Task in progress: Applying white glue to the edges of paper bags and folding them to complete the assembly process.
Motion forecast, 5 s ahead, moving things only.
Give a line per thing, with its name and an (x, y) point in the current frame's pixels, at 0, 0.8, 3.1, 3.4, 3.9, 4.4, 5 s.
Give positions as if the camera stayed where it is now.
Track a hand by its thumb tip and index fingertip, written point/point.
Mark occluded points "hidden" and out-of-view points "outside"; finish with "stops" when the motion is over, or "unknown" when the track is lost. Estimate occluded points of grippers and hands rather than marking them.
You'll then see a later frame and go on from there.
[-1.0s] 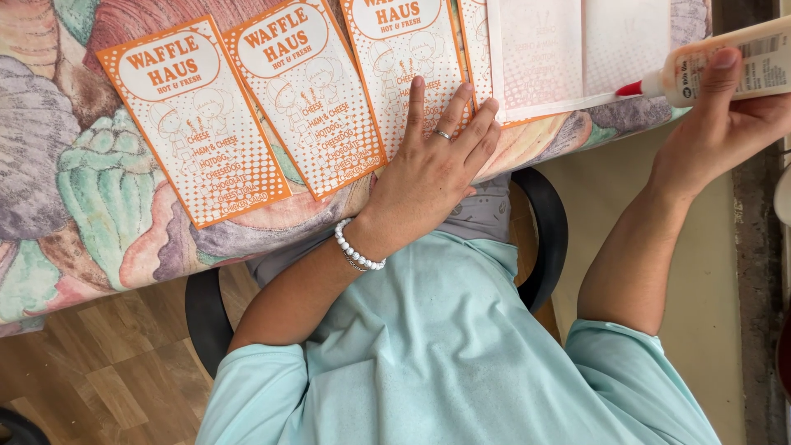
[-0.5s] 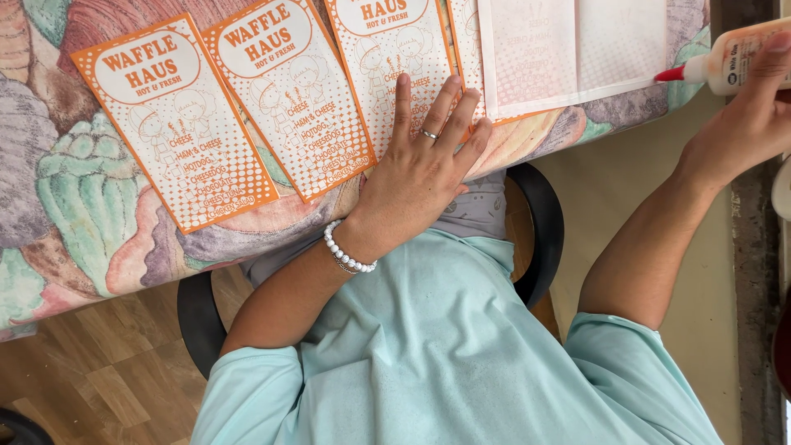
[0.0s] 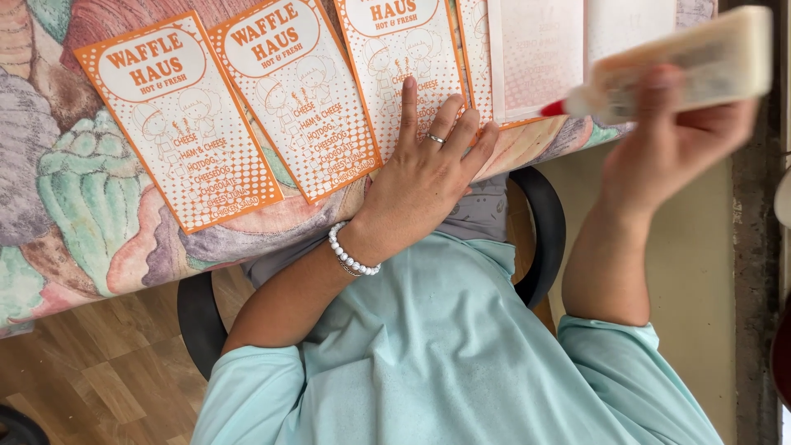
white glue bottle with red tip: (674, 69) (584, 12) (790, 114) (787, 121) (712, 118) (576, 114) (576, 114)
orange and white Waffle Haus paper bag: (569, 44) (569, 44) (581, 22) (602, 20) outside (492, 202) (505, 189)
left hand: (467, 160)/(491, 128) (467, 148)/(491, 120) outside outside outside (379, 125)/(385, 92) (522, 223)/(515, 172)
right hand: (659, 66)/(694, 60) outside/(605, 6) (785, 137)/(770, 110) (758, 143)/(772, 139) (608, 77)/(642, 50) (696, 158)/(617, 25) (535, 196)/(706, 42)

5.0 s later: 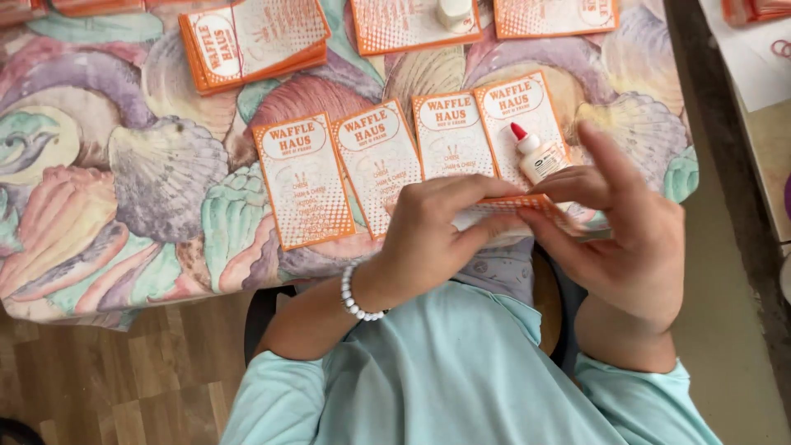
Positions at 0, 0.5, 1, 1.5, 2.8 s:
orange and white Waffle Haus paper bag: (509, 204) (526, 224) (522, 231) (535, 249) (520, 235)
left hand: (519, 225)/(515, 194) (497, 212)/(489, 188) (487, 205)/(489, 199) (492, 232)/(490, 228) (488, 220)/(486, 217)
right hand: (530, 215)/(602, 127) (559, 210)/(669, 148) (564, 209)/(691, 145) (571, 238)/(699, 172) (618, 231)/(625, 202)

